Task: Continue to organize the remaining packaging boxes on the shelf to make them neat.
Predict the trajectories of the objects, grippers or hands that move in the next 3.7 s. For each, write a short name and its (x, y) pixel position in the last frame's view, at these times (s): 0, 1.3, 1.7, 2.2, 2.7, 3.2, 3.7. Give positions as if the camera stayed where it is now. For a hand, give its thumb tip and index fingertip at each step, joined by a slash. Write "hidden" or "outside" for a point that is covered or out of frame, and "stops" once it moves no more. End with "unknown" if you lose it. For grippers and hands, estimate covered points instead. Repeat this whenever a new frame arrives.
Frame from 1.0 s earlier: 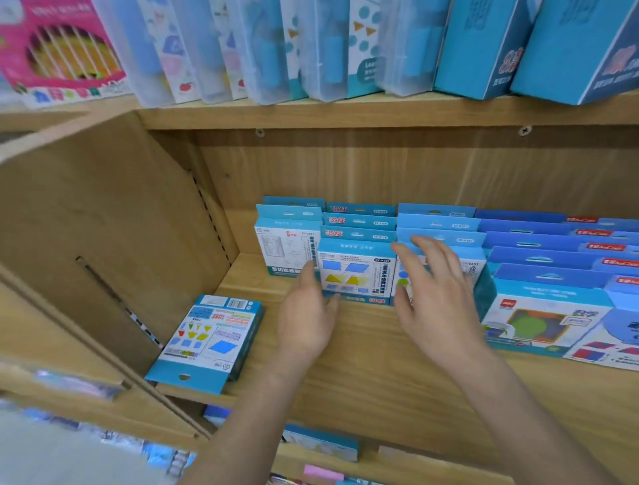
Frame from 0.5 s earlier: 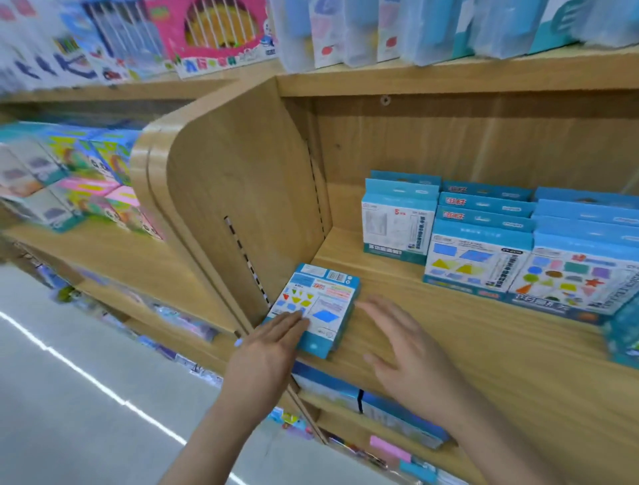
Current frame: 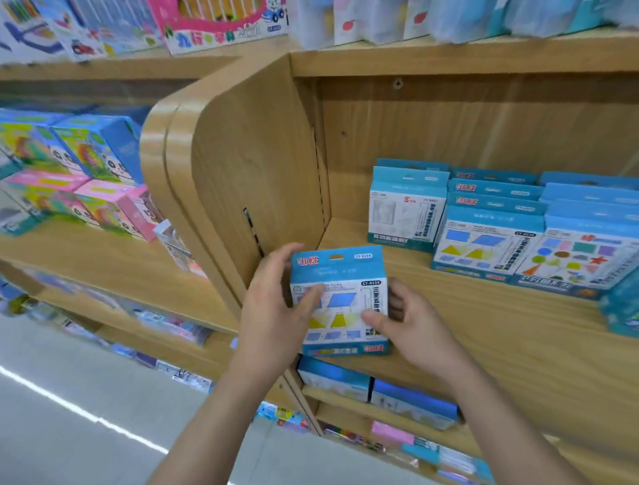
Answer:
teal and white box with blue and yellow geometric shapes: (339, 303) (517, 306) (501, 273) (483, 258) (481, 252) (480, 254) (493, 252)
left hand: (319, 286)/(306, 247) (468, 230)/(498, 184) (421, 222)/(467, 185) (464, 262)/(448, 221) (410, 211)/(389, 157) (411, 210)/(395, 161) (491, 263)/(476, 193)
right hand: (361, 314)/(362, 292) (530, 320)/(566, 264) (518, 285)/(539, 228) (513, 269)/(538, 215) (487, 260)/(507, 191) (491, 269)/(518, 210) (548, 253)/(611, 189)

